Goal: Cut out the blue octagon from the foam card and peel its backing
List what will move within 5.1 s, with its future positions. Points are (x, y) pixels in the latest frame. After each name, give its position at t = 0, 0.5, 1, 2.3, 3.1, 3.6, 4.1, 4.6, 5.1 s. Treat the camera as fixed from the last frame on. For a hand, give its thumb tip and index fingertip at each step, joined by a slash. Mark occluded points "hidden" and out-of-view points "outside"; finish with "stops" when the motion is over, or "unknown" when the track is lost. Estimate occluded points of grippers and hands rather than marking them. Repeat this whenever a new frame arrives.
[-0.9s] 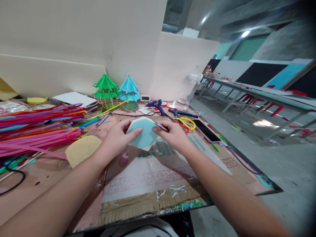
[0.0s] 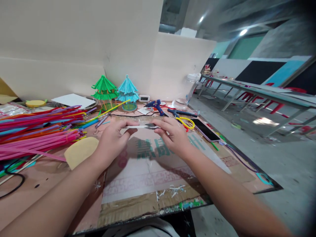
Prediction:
light blue foam octagon: (140, 127) (140, 129) (140, 129) (142, 135) (143, 136) (141, 136) (141, 135) (142, 137) (143, 137)
left hand: (132, 129)/(138, 126) (134, 131)/(140, 127) (133, 131)/(139, 127) (141, 132)/(142, 129) (141, 134)/(144, 130) (139, 132)/(142, 129) (139, 132)/(142, 129) (141, 134)/(144, 130) (141, 135)/(144, 131)

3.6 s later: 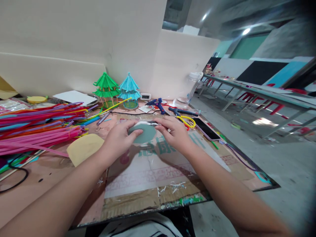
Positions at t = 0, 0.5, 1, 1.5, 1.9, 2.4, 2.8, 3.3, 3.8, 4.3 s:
light blue foam octagon: (143, 133) (143, 132) (144, 134) (145, 134) (143, 131) (142, 126) stops

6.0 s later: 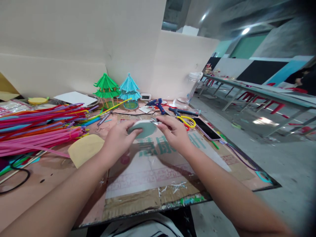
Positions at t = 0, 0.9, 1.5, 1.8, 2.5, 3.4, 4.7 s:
small metal craft blade: (156, 122) (160, 118) (153, 122) (152, 125) (150, 127) (160, 123) (154, 122)
right hand: (157, 125)/(153, 119) (158, 122)/(155, 119) (156, 127)/(151, 122) (155, 127)/(151, 124) (152, 129)/(148, 125) (155, 126)/(155, 126) (156, 125)/(153, 120)

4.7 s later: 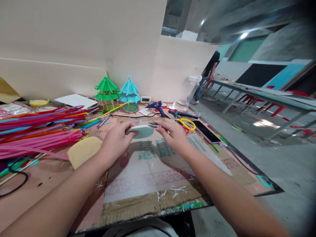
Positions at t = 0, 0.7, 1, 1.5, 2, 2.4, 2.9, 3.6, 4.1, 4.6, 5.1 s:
light blue foam octagon: (143, 130) (143, 132) (143, 132) (143, 134) (143, 137) (144, 136) (143, 135) stops
small metal craft blade: (153, 124) (151, 129) (153, 125) (150, 127) (150, 127) (153, 125) (157, 130) (154, 126) (152, 127) (152, 126) (149, 128)
right hand: (156, 128)/(152, 123) (153, 131)/(150, 127) (155, 129)/(151, 124) (153, 130)/(150, 126) (153, 131)/(150, 126) (156, 127)/(152, 123) (152, 131)/(151, 132) (154, 129)/(150, 125) (154, 129)/(150, 127) (155, 128)/(151, 126) (153, 132)/(148, 128)

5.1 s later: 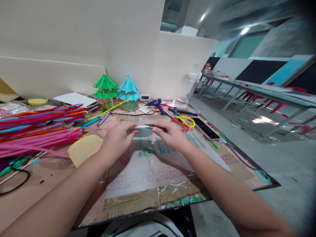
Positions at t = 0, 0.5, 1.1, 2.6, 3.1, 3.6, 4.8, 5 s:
small metal craft blade: (149, 126) (148, 127) (154, 121) (150, 125) (151, 125) (150, 126) (147, 127) (153, 122)

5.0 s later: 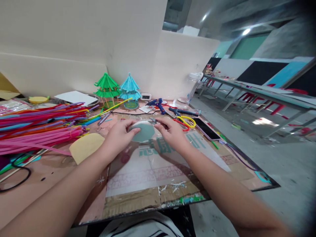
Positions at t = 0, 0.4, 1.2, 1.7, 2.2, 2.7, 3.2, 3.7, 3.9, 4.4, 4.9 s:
small metal craft blade: (154, 121) (152, 123) (150, 126) (152, 124) (149, 125) (148, 127) (157, 119) (152, 123) stops
right hand: (154, 125)/(153, 120) (154, 127)/(151, 121) (153, 128)/(151, 125) (153, 128)/(152, 123) (151, 131)/(149, 125) (151, 131)/(148, 127) (157, 122)/(155, 118) (154, 127)/(152, 122) stops

